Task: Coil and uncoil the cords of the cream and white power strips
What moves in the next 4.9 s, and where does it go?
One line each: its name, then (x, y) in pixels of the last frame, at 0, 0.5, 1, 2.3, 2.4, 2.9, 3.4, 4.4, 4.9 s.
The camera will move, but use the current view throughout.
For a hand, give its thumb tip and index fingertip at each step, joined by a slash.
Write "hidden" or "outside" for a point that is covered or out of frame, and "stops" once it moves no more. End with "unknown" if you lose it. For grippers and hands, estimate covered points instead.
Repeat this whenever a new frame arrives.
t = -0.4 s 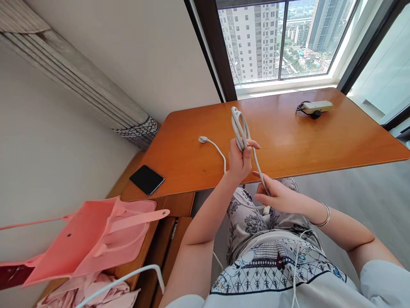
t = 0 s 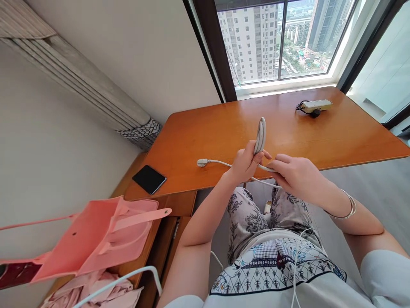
white power strip with grey cord: (259, 145) (270, 159) (250, 190) (245, 165) (249, 169) (253, 179) (258, 190) (262, 196) (257, 187)
left hand: (264, 152)/(261, 152) (267, 164)/(264, 168) (208, 126)/(225, 150) (235, 139)/(249, 145) (244, 151)/(257, 150) (260, 159)/(264, 165) (227, 134)/(241, 156) (224, 138)/(236, 158) (236, 137)/(244, 156)
right hand: (269, 172)/(267, 174) (278, 151)/(265, 128) (282, 145)/(275, 137) (253, 163)/(249, 162) (253, 157)/(250, 150) (258, 152)/(262, 148) (278, 144)/(269, 153) (267, 159)/(264, 157) (281, 144)/(263, 150)

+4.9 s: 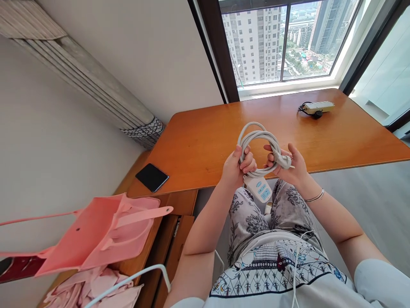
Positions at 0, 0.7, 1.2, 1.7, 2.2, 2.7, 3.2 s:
white power strip with grey cord: (258, 187) (253, 174) (257, 169) (262, 164) (281, 167) (276, 161) (275, 160)
left hand: (238, 137)/(246, 156) (219, 134)/(230, 150) (218, 132)/(231, 147) (234, 127)/(242, 138) (244, 138)/(239, 130) (250, 133)/(250, 142) (246, 135)/(245, 150)
right hand: (282, 144)/(265, 150) (279, 164)/(272, 159) (266, 177)/(267, 149) (260, 173)/(256, 151) (277, 164)/(270, 155) (274, 157)/(272, 153) (272, 158)/(273, 148)

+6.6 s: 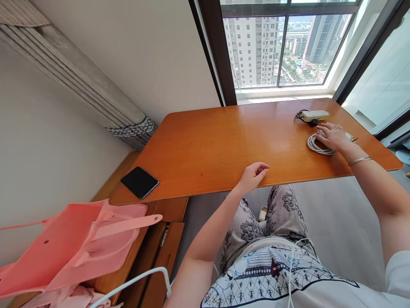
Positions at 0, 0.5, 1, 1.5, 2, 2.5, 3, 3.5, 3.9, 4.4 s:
white power strip with grey cord: (324, 144) (332, 135) stops
left hand: (269, 171)/(269, 169) (268, 170)/(269, 170) (267, 169)/(268, 168) (233, 145)/(235, 141) (231, 147)/(233, 143) (230, 147)/(232, 144) (231, 148)/(233, 145) (232, 149)/(235, 147) stops
right hand: (316, 135)/(315, 128) (273, 162)/(268, 158) (258, 151)/(257, 146) (261, 150)/(259, 146) (262, 151)/(260, 147) (261, 152)/(259, 149) (261, 153)/(259, 150) stops

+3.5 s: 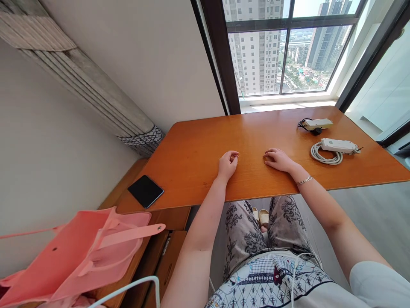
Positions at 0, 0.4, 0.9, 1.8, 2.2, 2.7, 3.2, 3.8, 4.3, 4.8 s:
white power strip with grey cord: (337, 146) (337, 146) (337, 146) (337, 146) (337, 146) (326, 141) (274, 139) (257, 142) (256, 149) (256, 150)
left hand: (236, 157)/(239, 155) (236, 158)/(239, 156) (237, 159)/(240, 157) (238, 159)/(241, 157) (237, 159)/(241, 157) (239, 159)/(242, 157) (243, 162)/(243, 155) (251, 165)/(234, 143) (245, 157)/(235, 158) (237, 151)/(230, 156)
right hand: (265, 162)/(262, 158) (265, 163)/(262, 159) (265, 164)/(262, 159) (319, 145)/(318, 135) (327, 151)/(330, 137) (322, 148)/(326, 143) (268, 142)/(275, 140) (256, 147)/(260, 141) (258, 155)/(259, 144) (255, 169)/(262, 166)

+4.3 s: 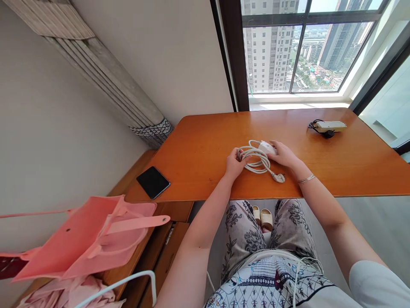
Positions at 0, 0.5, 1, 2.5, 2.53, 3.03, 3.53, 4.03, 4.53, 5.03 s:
white power strip with grey cord: (266, 149) (266, 149) (263, 147) (279, 149) (279, 149) (282, 149) (278, 146) stops
left hand: (252, 156)/(242, 155) (244, 149)/(237, 153) (238, 145)/(233, 152) (250, 152)/(245, 155) (251, 152)/(245, 155) (250, 153)/(245, 156) (245, 148)/(242, 150) (253, 162)/(255, 157) (248, 154)/(239, 139) (247, 155)/(244, 155)
right hand: (265, 155)/(267, 143) (262, 169)/(269, 166) (260, 166)/(260, 157) (256, 165)/(261, 145) (256, 165)/(260, 147) (254, 165)/(261, 152) (272, 142)/(273, 148) (283, 136)/(277, 143) (288, 135)/(282, 142) (292, 134)/(286, 140)

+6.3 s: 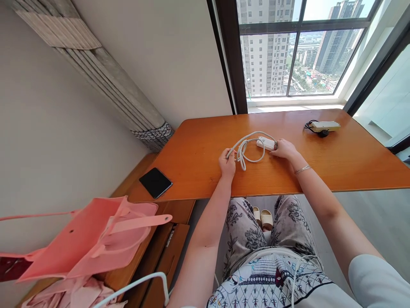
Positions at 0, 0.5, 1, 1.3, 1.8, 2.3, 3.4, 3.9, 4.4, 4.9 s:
white power strip with grey cord: (266, 144) (281, 135) (312, 133) (320, 136) (338, 138) (354, 137) (344, 146) (344, 147) (346, 147) (348, 146)
left hand: (233, 148)/(235, 155) (227, 146)/(224, 149) (213, 149)/(215, 149) (221, 153)/(218, 155) (234, 175)/(222, 176) (207, 162)/(211, 162) (233, 177)/(231, 158) (215, 157)/(216, 160) (207, 163)/(208, 150) (163, 139)/(179, 138)
right hand: (270, 153)/(274, 150) (289, 142)/(289, 137) (317, 139)/(320, 137) (325, 143)/(327, 140) (343, 144)/(345, 143) (357, 144)/(360, 143) (348, 151)/(351, 151) (348, 151)/(350, 152) (351, 151)/(352, 151) (353, 151)/(354, 151)

